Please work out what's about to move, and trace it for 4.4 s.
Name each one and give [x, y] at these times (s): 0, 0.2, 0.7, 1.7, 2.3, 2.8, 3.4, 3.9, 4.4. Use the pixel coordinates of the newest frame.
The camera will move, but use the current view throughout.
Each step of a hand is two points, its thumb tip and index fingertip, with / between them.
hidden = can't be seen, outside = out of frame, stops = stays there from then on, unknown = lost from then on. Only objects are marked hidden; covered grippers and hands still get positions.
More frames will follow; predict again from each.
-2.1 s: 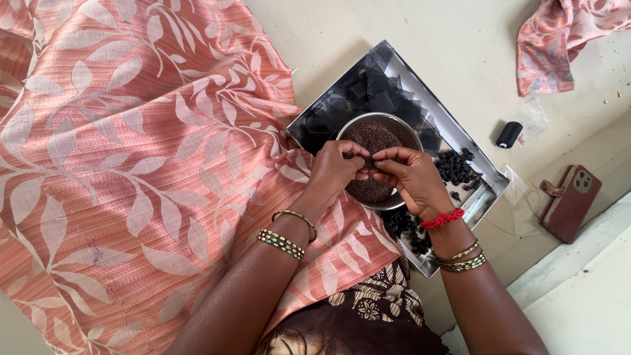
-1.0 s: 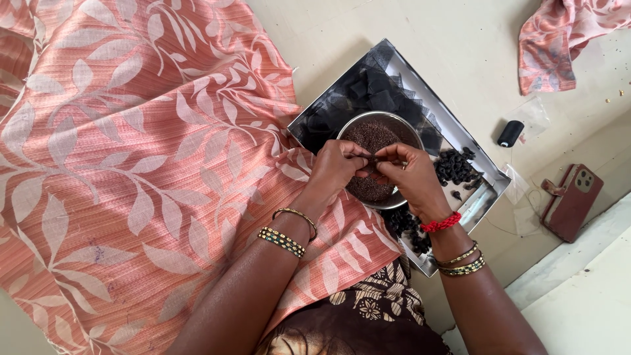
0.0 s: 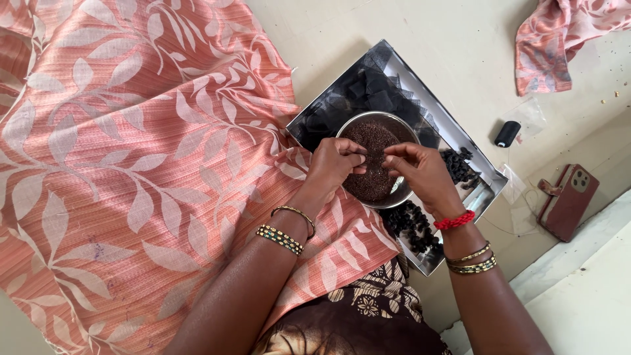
right hand: [388, 160]/[384, 154] [380, 161]/[377, 154] [384, 160]/[381, 155] [376, 164]/[371, 158] [373, 165]/[367, 162] [368, 173]/[367, 164] [366, 173]/[367, 166] [385, 154]/[379, 152] [379, 160]/[372, 155]

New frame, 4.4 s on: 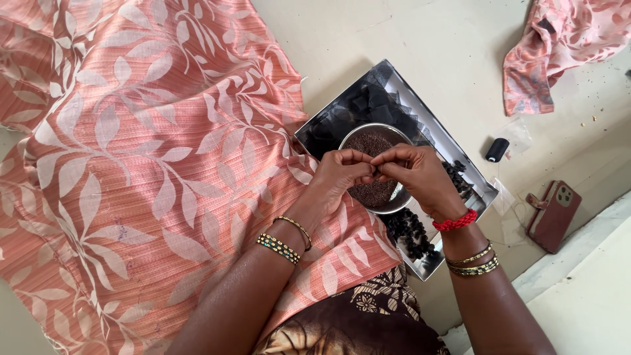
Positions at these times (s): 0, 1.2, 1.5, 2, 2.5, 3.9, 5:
left hand: [371, 169]/[372, 162] [375, 169]/[375, 163] [377, 168]/[381, 165] [372, 167]/[374, 168] [383, 173]/[385, 173] [383, 173]/[386, 167] [364, 154]/[376, 166]
right hand: [381, 167]/[373, 163] [383, 168]/[383, 164] [384, 166]/[382, 162] [383, 177]/[379, 165] [393, 167]/[388, 167] [397, 167]/[392, 165] [385, 170]/[384, 165]

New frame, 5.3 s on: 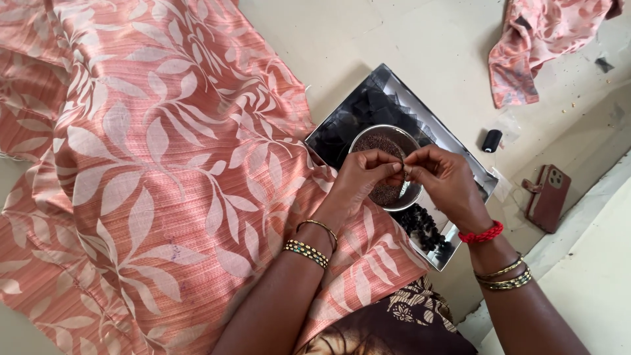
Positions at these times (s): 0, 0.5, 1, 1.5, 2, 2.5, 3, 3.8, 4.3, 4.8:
sheer black mesh square: hidden hidden hidden hidden hidden hidden [377, 114] [386, 115] [367, 153] [366, 153]
left hand: [397, 164]/[399, 164] [398, 171]/[392, 150] [391, 166]/[395, 164] [391, 183]/[394, 171] [380, 175]/[384, 170] [372, 174]/[379, 170] [371, 175]/[377, 173] [365, 161]/[365, 155] [356, 146]/[359, 148] [362, 146]/[360, 149]
right hand: [409, 169]/[405, 162] [408, 169]/[408, 164] [402, 167]/[404, 160] [402, 174]/[398, 170] [425, 141]/[425, 140] [374, 125]/[375, 112] [388, 121]/[388, 114] [394, 111]/[395, 107] [380, 146]/[379, 142] [380, 146]/[378, 142]

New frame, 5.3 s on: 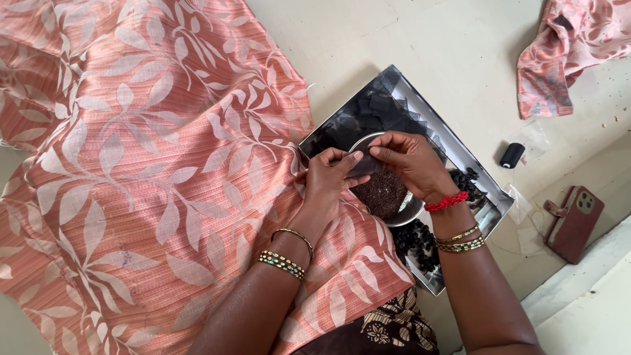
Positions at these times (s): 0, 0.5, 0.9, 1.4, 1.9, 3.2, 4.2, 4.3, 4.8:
sheer black mesh square: [364, 163] [358, 164] [359, 166] [362, 172] [370, 175] [370, 172] [374, 166] stops
sheer black mesh square: [372, 158] [397, 140] [413, 135] hidden hidden hidden hidden hidden hidden
left hand: [357, 151]/[354, 158] [351, 151]/[350, 156] [351, 153]/[355, 155] [355, 163]/[360, 159] [366, 167]/[371, 161] [368, 171]/[376, 164] [369, 166]/[373, 163] stops
right hand: [374, 152]/[371, 147] [398, 130]/[395, 131] [381, 160]/[377, 157] [379, 180]/[374, 170] [398, 172]/[391, 169] [406, 176]/[396, 171] [384, 169]/[383, 163] stops

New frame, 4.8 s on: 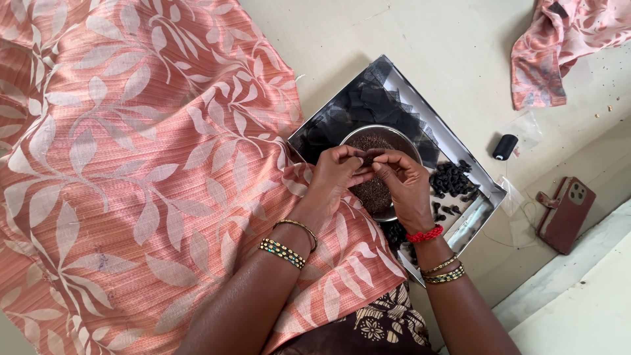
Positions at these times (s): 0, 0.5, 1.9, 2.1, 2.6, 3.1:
sheer black mesh square: [369, 160] [371, 161] [378, 159] [377, 161] [382, 162] [380, 165]
left hand: [361, 158]/[366, 159] [365, 159]/[370, 158] [372, 162]/[373, 156] [373, 162]/[370, 156] [374, 163]/[377, 149] [377, 164]/[378, 159]

